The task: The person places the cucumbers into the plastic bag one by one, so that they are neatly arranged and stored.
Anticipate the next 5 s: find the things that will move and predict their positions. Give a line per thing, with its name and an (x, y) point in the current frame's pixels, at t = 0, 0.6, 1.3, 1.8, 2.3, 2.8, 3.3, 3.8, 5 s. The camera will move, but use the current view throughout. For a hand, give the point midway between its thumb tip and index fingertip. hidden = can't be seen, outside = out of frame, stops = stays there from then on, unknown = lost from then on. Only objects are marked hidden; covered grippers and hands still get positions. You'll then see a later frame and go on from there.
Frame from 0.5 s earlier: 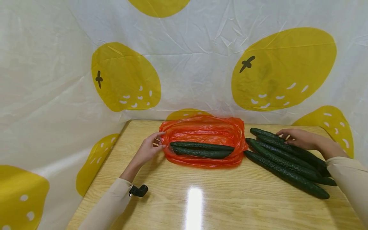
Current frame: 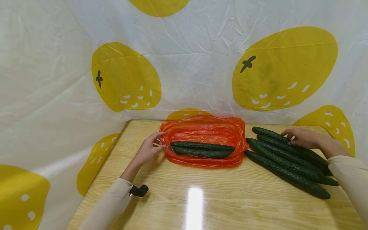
slender dark green cucumber: (293, 144) (294, 143) (295, 139) (295, 138) (286, 134) (274, 130) (257, 127) (239, 127) (210, 126)
right hand: (289, 140) (293, 143) (293, 138) (292, 136) (286, 132) (273, 130) (258, 128) (242, 127) (213, 127)

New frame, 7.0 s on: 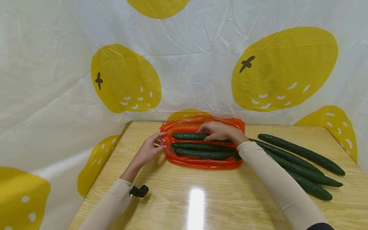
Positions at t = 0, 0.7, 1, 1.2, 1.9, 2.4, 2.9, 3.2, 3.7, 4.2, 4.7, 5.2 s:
right hand: (205, 138) (202, 140) (204, 140) (206, 139) (207, 141) (213, 138) (223, 136) (233, 134) (250, 132) (267, 135) (278, 139) (284, 141)

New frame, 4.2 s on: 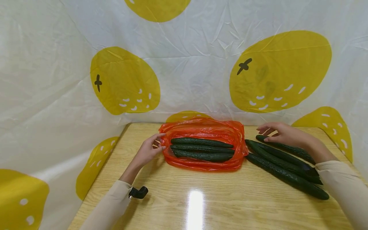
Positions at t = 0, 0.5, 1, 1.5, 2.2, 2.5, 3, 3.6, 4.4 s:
long curved dark green cucumber: (300, 152) (300, 152) (300, 152) (300, 152) (300, 152) (299, 152) (299, 152) (295, 147) (287, 132)
right hand: (265, 136) (275, 140) (281, 141) (285, 142) (288, 145) (288, 146) (288, 148) (285, 143) (278, 127)

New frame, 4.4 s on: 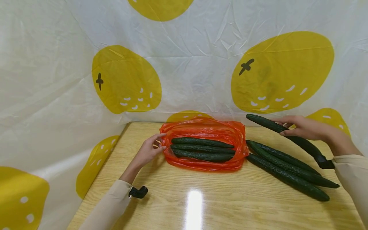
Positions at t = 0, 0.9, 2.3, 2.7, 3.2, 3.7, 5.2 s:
long curved dark green cucumber: (289, 132) (255, 125) (210, 123) (203, 122) (202, 127) (202, 132) (203, 135)
right hand: (280, 127) (248, 123) (207, 122) (201, 121) (198, 127) (198, 132) (201, 135)

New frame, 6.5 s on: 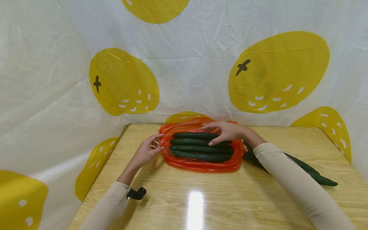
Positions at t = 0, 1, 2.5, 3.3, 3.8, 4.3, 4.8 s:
right hand: (209, 137) (236, 146) (273, 166) (274, 169) (273, 172) (272, 176) (277, 174)

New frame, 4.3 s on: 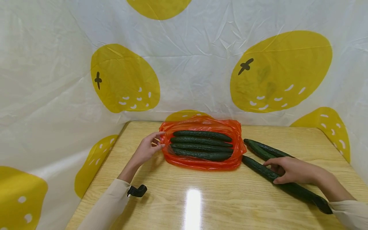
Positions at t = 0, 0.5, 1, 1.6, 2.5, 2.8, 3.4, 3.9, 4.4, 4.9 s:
thick dark green cucumber: (281, 181) (283, 178) (289, 161) (266, 146) (233, 129) (223, 126) (207, 123) (204, 132) (204, 140) (203, 145)
right hand: (272, 176) (277, 173) (283, 157) (265, 143) (234, 128) (225, 126) (211, 123) (207, 132) (207, 141) (204, 145)

